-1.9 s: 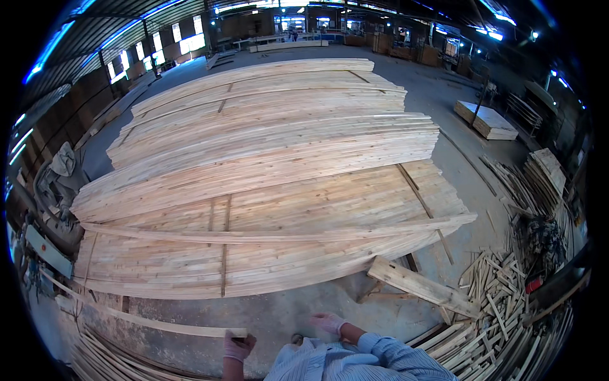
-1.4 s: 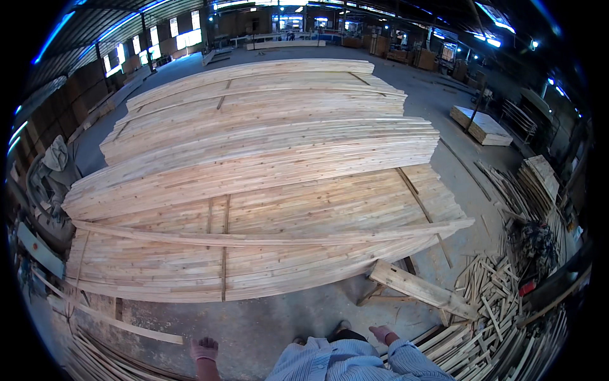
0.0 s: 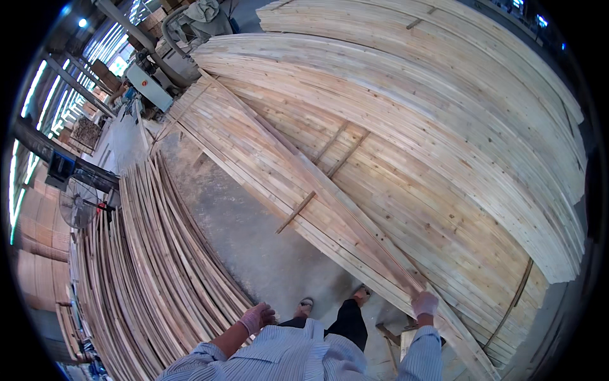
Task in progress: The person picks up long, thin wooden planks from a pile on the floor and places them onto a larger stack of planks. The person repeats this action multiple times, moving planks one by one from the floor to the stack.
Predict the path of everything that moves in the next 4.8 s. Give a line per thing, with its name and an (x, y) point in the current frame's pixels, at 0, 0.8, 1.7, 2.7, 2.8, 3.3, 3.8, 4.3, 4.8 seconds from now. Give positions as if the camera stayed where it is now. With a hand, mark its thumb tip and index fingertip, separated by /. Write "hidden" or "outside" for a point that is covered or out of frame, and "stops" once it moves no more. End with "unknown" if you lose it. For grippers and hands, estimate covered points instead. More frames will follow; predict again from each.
long thin wooden plank: (319, 190) (227, 202) (189, 256) (191, 266) (187, 266) (200, 275) (217, 306) (192, 282) (173, 229)
left hand: (265, 304)/(270, 308) (272, 261)/(277, 272) (274, 315)/(276, 319) (260, 305)/(268, 306) (247, 295)/(256, 296) (239, 282)/(245, 289) (254, 302)/(263, 304) (253, 304)/(258, 311) (234, 273)/(243, 279)
right hand: (415, 301)/(420, 299) outside/(349, 379) outside outside outside outside (312, 380)/(326, 378) (304, 364)/(316, 363) (304, 341)/(310, 335)

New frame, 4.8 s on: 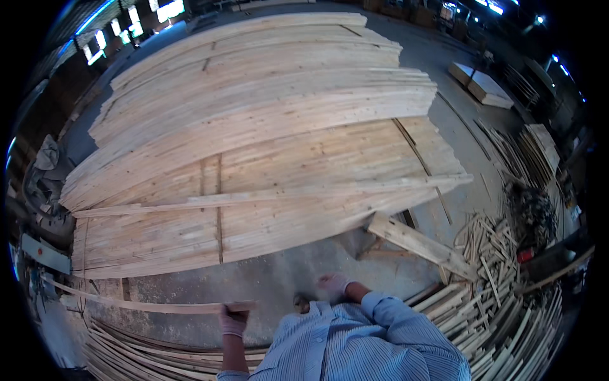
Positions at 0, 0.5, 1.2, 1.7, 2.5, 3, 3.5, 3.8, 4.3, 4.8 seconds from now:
long thin wooden plank: (147, 307) (117, 289) hidden hidden hidden hidden hidden hidden hidden hidden
long thin wooden plank: hidden (284, 192) (278, 194) (259, 207) (183, 265) (192, 272) (182, 309) (176, 321) (184, 322) (180, 326)
left hand: (221, 303)/(231, 301) (222, 316)/(236, 312) (250, 302)/(266, 296) (253, 291)/(265, 288) (244, 265)/(251, 266) (258, 276)/(266, 276) (284, 296)/(289, 295) (262, 301)/(269, 298) (304, 292)/(314, 289) (244, 304)/(252, 301)
right hand: (318, 289)/(318, 284) (371, 259)/(378, 262) (346, 194)/(345, 186) (353, 210)/(355, 209) (370, 283)/(367, 278) (412, 295)/(411, 284) (404, 280)/(403, 271) (406, 276)/(406, 269) (350, 295)/(351, 287) (438, 253)/(439, 244)

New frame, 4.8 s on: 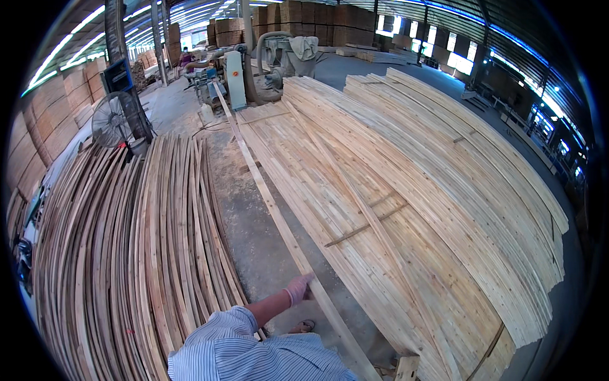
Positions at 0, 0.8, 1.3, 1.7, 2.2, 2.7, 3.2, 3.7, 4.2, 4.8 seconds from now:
long thin wooden plank: (281, 224) (320, 276) (331, 289) (311, 271) (289, 232) (259, 184) (258, 155) hidden hidden hidden
long thin wooden plank: hidden hidden hidden hidden hidden hidden (406, 270) (406, 270) (393, 252) (350, 234)
left hand: (313, 274)/(316, 280) (329, 320)/(335, 325) (324, 316)/(330, 327) (308, 284)/(313, 292) (323, 325)/(323, 335) (281, 247)/(287, 253) (277, 263)/(284, 277) (291, 275)/(295, 287) (306, 289)/(315, 300) (308, 272)/(310, 278)
right hand: outside (381, 372)/(383, 376) outside outside (337, 352)/(338, 344) (344, 339)/(345, 337) outside (415, 326)/(424, 325) (425, 314)/(424, 315) (388, 350)/(387, 348)

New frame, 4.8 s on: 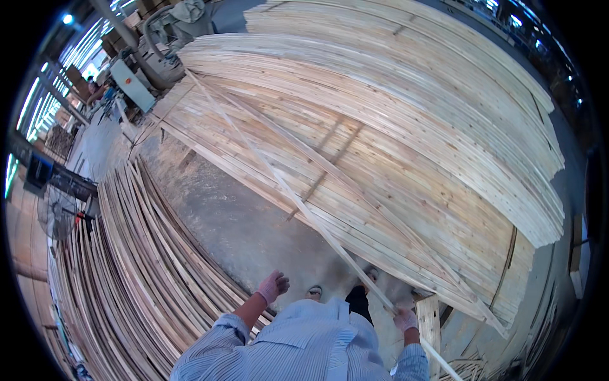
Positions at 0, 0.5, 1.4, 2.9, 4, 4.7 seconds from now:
long thin wooden plank: (303, 207) (259, 204) (241, 226) (207, 245) (266, 298) (255, 277)
left hand: (277, 270)/(282, 275) (282, 240)/(289, 244) (301, 277)/(308, 280) (270, 269)/(277, 269) (313, 323)/(317, 328) (265, 273)/(275, 277)
right hand: (396, 315)/(395, 311) (382, 346)/(379, 346) (387, 354)/(386, 349) (386, 354)/(388, 344) (423, 362)/(432, 366) (411, 362)/(412, 364)

